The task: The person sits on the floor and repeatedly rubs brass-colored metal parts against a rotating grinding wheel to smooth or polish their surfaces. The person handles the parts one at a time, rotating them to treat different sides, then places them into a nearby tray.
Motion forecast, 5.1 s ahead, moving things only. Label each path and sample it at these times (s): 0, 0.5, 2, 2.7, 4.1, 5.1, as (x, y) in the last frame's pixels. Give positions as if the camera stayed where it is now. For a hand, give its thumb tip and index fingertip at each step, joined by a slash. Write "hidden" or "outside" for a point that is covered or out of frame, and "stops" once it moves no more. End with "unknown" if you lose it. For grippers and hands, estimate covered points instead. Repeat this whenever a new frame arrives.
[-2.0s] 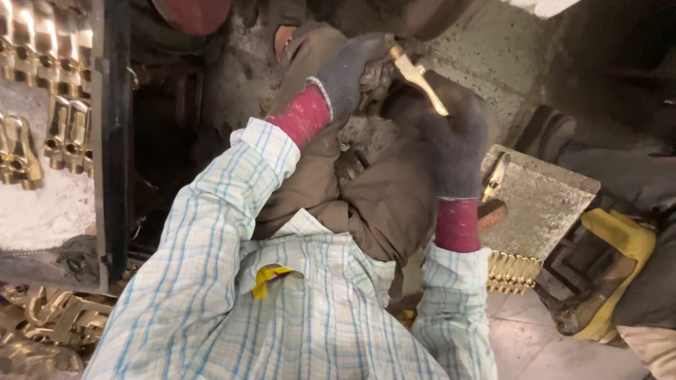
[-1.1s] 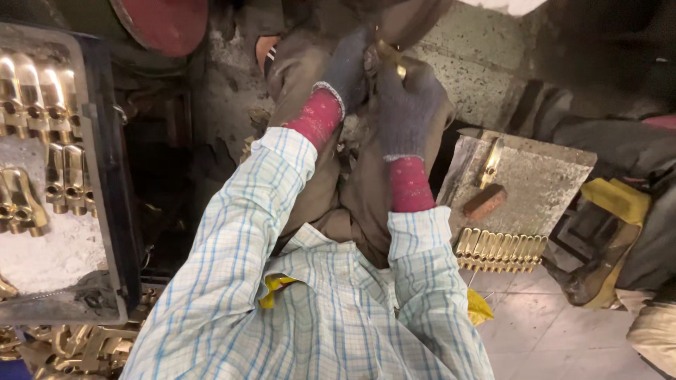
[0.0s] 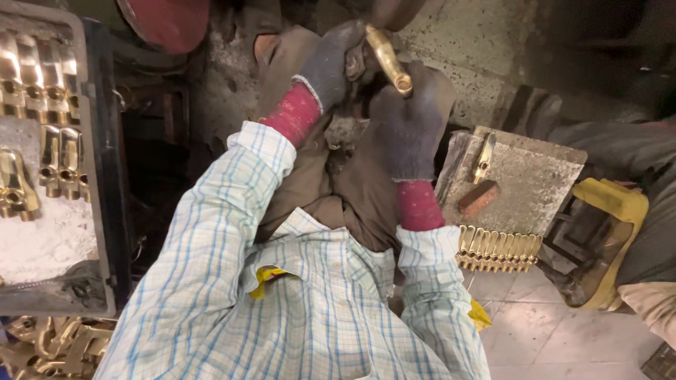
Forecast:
brass tap body: (388, 60) (381, 47) (392, 56) (369, 35) (394, 51) (403, 49)
left hand: (359, 21)/(368, 37) (368, 43)/(368, 44) (367, 31)/(368, 52) (340, 12)/(349, 24) (358, 29)/(369, 39) (364, 41)/(366, 32)
right hand: (392, 90)/(406, 68) (384, 71)/(393, 49) (397, 69)/(392, 76) (389, 72)/(383, 70) (437, 54)/(436, 36) (422, 58)/(416, 49)

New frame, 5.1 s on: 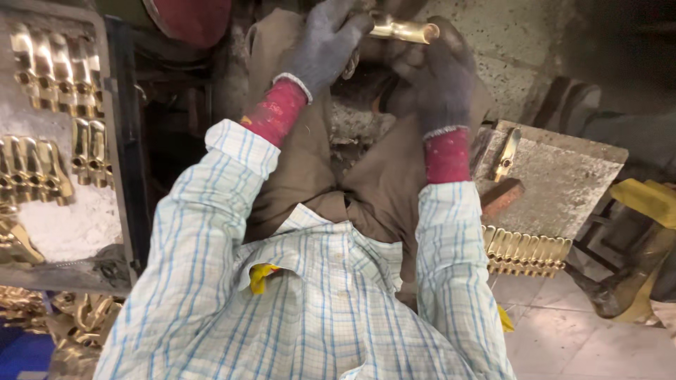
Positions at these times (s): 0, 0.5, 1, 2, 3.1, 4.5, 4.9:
brass tap body: (402, 31) (371, 31) (374, 32) (376, 84) (387, 58) (391, 58) (383, 57)
left hand: (362, 23)/(365, 14) (343, 4)/(345, 19) (340, 1)/(341, 21) (340, 89)/(339, 89) (373, 23)/(374, 38) (374, 41)/(389, 40) (372, 35)/(382, 42)
right hand: (422, 38)/(416, 30) (380, 51)/(392, 21) (394, 40)/(393, 23) (359, 108)/(357, 88) (372, 63)/(373, 74) (364, 101)/(382, 85) (372, 102)/(365, 88)

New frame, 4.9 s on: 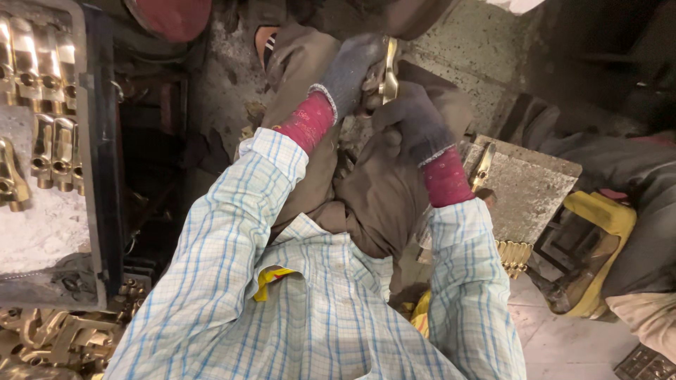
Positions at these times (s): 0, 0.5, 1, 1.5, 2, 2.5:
brass tap body: (390, 72) (382, 64) (392, 93) (397, 65) (388, 62) (397, 67)
left hand: (379, 47)/(387, 56) (368, 44)/(377, 46) (376, 77)/(385, 81) (379, 68)/(382, 43) (372, 52)/(376, 49) (376, 54)/(380, 59)
right hand: (379, 116)/(374, 103) (397, 71)/(379, 73) (370, 141)/(370, 133) (386, 92)/(382, 96) (374, 89)/(375, 95) (378, 90)/(381, 95)

